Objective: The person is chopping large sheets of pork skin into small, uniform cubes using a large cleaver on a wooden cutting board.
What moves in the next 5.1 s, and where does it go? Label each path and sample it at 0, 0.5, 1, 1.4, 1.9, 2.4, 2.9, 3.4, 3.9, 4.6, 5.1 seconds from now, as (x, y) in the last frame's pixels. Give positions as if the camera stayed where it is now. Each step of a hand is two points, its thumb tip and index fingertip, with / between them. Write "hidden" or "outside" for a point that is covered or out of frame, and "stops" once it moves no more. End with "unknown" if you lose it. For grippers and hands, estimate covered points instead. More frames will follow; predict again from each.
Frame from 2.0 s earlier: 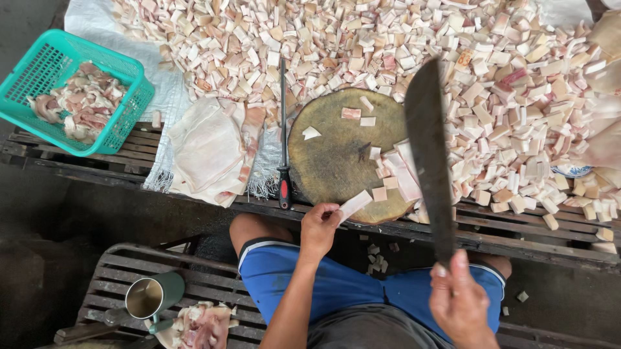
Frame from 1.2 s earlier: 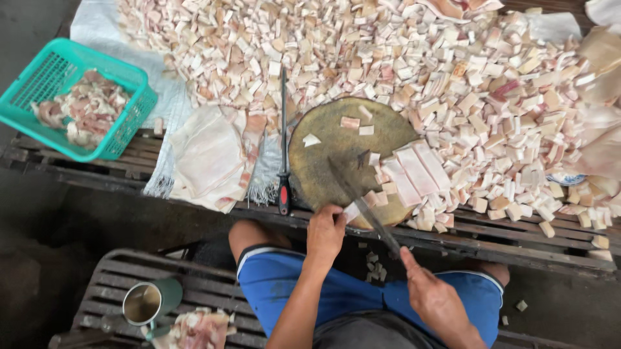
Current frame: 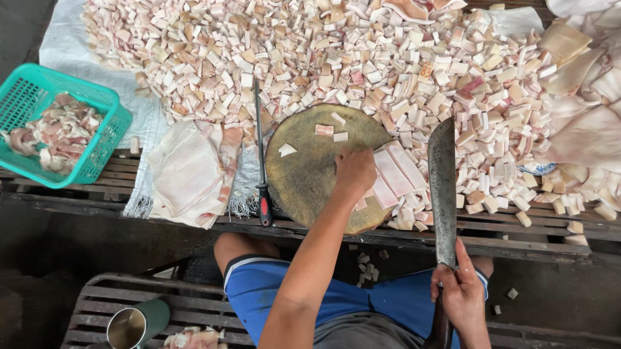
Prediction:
large cleaver: (443, 213) (387, 222) (386, 196) (423, 162) (393, 190) (374, 206) (363, 206) (350, 215) (345, 214) (443, 195) (446, 193)
pink pork skin strip: (380, 188) (324, 136) (332, 208) (332, 211) (331, 213) (329, 220) (330, 214) (333, 218) (333, 215) hidden hidden
left hand: (367, 163)/(368, 157) (320, 145)/(317, 136) (319, 210)/(319, 200) (316, 220)/(313, 213) (317, 219)/(315, 212) (319, 220)/(318, 213) (325, 215)/(324, 211) (328, 216)/(325, 212) (329, 222)/(321, 214) (388, 171)/(364, 128) (397, 153)/(394, 138)
right hand: (444, 270)/(459, 238) (414, 291)/(419, 257) (413, 254)/(414, 222) (436, 259)/(455, 238) (424, 274)/(432, 242) (411, 280)/(415, 247) (401, 273)/(399, 245) (393, 283)/(385, 248) (393, 285)/(384, 250) (439, 253)/(458, 229) (440, 249)/(457, 229)

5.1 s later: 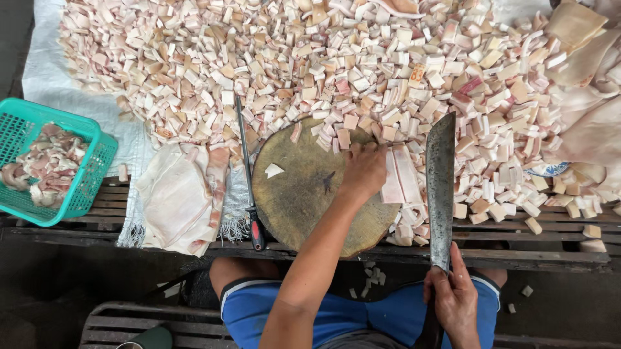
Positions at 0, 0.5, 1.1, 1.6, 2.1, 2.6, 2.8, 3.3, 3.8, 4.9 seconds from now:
large cleaver: (441, 208) (447, 213) (369, 230) (357, 230) (415, 208) (455, 196) (350, 230) (342, 230) (342, 235) (335, 172)
pink pork skin strip: (390, 178) (391, 182) (339, 237) (339, 239) (338, 238) (335, 237) (336, 235) (334, 234) (331, 242) hidden
left hand: (385, 168)/(381, 151) (387, 171)/(391, 146) (332, 260)/(322, 235) (326, 265)/(315, 245) (330, 259)/(320, 242) (332, 258)/(320, 240) (331, 258)/(321, 244) (332, 253)/(320, 240) (330, 261)/(311, 247) (338, 242)/(337, 244)
right hand: (436, 271)/(455, 246) (439, 276)/(460, 250) (399, 295)/(399, 260) (400, 307)/(391, 270) (419, 291)/(423, 284) (436, 311)/(465, 300) (397, 305)/(386, 273) (392, 310)/(381, 272) (391, 315)/(384, 289) (368, 216)/(361, 188)

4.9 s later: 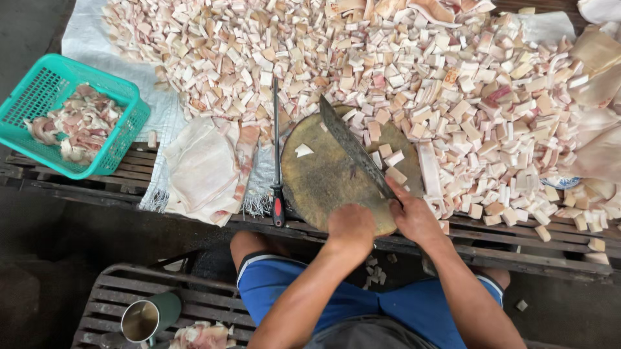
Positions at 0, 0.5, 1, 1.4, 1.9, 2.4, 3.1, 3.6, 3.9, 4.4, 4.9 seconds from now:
large cleaver: (364, 160) (356, 130) (363, 178) (363, 178) (354, 169) (365, 193) (423, 196) (401, 211) (427, 202) (400, 214) (391, 211)
pink pork skin strip: (429, 170) (429, 170) (429, 170) (429, 170) (429, 170) (463, 186) (384, 234) (375, 227) (375, 226) (365, 230) (364, 228)
left hand: (364, 223)/(362, 225) (336, 182)/(336, 187) (336, 186)/(324, 183) (336, 190)/(328, 184) (428, 166)/(441, 160) (438, 184)/(447, 177) (377, 246)/(380, 220) (369, 241)/(360, 219) (374, 231)/(366, 212) (359, 242)/(354, 225) (361, 238)/(352, 229)
right hand: (392, 204)/(389, 177) (397, 185)/(388, 158) (254, 282)/(253, 268) (452, 227)/(455, 205) (394, 233)/(397, 210) (404, 254)/(413, 232) (438, 262)/(439, 250) (429, 286)/(440, 261) (451, 289)/(464, 259) (433, 287)/(438, 255) (427, 289)/(428, 259)

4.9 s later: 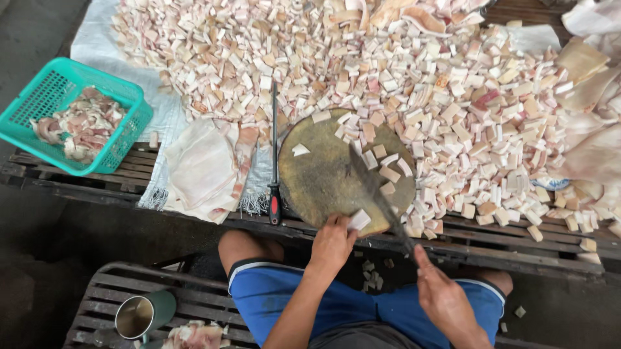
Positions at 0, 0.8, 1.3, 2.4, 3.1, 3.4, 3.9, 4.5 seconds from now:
large cleaver: (383, 204) (397, 199) (369, 229) (376, 155) (399, 157) (452, 174) (408, 209) (559, 162)
large pork skin sheet: (202, 167) (202, 167) (202, 167) (205, 167) (206, 125) (363, 151) (381, 204) (360, 195)
left hand: (356, 232)/(348, 223) (353, 233)/(343, 223) (334, 226)/(325, 223) (199, 188)/(169, 193) (213, 127)/(201, 127) (326, 134)/(329, 126) (353, 214)/(336, 202) (337, 207)/(325, 206)
right hand: (419, 281)/(420, 250) (415, 280)/(424, 251) (421, 299)/(416, 266) (397, 201)/(401, 178) (409, 205)/(416, 181) (453, 238)/(465, 208) (428, 272)/(435, 242) (496, 281)/(526, 262)

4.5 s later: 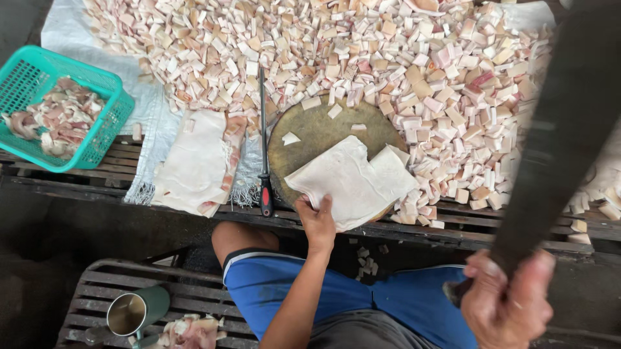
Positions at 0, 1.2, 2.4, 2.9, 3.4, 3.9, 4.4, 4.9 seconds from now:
large cleaver: (558, 145) (588, 221) (373, 205) (452, 208) (454, 213) (464, 209) (451, 213) (411, 201)
large pork skin sheet: (351, 182) (359, 181) (323, 199) (311, 119) (316, 122) stops
squarish white pork skin piece: hidden hidden (403, 185) (403, 185) (403, 185) (414, 132) (367, 181) (362, 200)
left hand: (328, 195)/(315, 194) (349, 217)/(343, 212) (311, 210)/(308, 205) (345, 155)/(325, 134) (422, 216)/(393, 170) (421, 133)/(416, 128) (343, 182)/(332, 157) (349, 200)/(348, 193)
right hand: (488, 269)/(519, 249) (471, 288)/(489, 267) (403, 267)/(405, 233) (451, 273)/(467, 247) (452, 273)/(467, 248) (460, 269)/(474, 245) (451, 276)/(465, 248) (436, 270)/(443, 237)

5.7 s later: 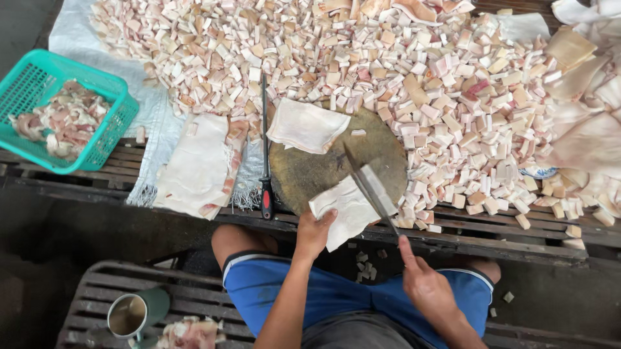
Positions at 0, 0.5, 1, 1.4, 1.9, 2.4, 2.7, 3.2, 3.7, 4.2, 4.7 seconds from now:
large cleaver: (375, 199) (376, 196) (379, 175) (354, 207) (383, 197) (368, 193) (376, 194) (387, 197) (393, 187) (385, 200) (377, 200)
squarish white pork skin piece: (349, 207) (335, 216) (332, 217) (322, 226) (347, 206) (348, 207) (348, 207) (352, 201) (352, 216) (351, 217) (349, 220)
left hand: (335, 214)/(332, 204) (331, 216)/(325, 205) (322, 222)/(314, 209) (321, 225)/(313, 211) (333, 205)/(321, 196) (329, 204)/(319, 196) (330, 204)/(322, 198) (337, 208)/(327, 190) (338, 229)/(328, 213) (339, 230)/(329, 218) (343, 229)/(332, 220)
right hand: (410, 270)/(407, 235) (406, 269)/(409, 237) (418, 269)/(428, 243) (394, 291)/(389, 256) (410, 263)/(411, 233) (411, 269)/(415, 238) (402, 269)/(399, 247) (417, 259)/(418, 228) (424, 264)/(431, 236) (420, 273)/(423, 240) (413, 273)/(413, 242)

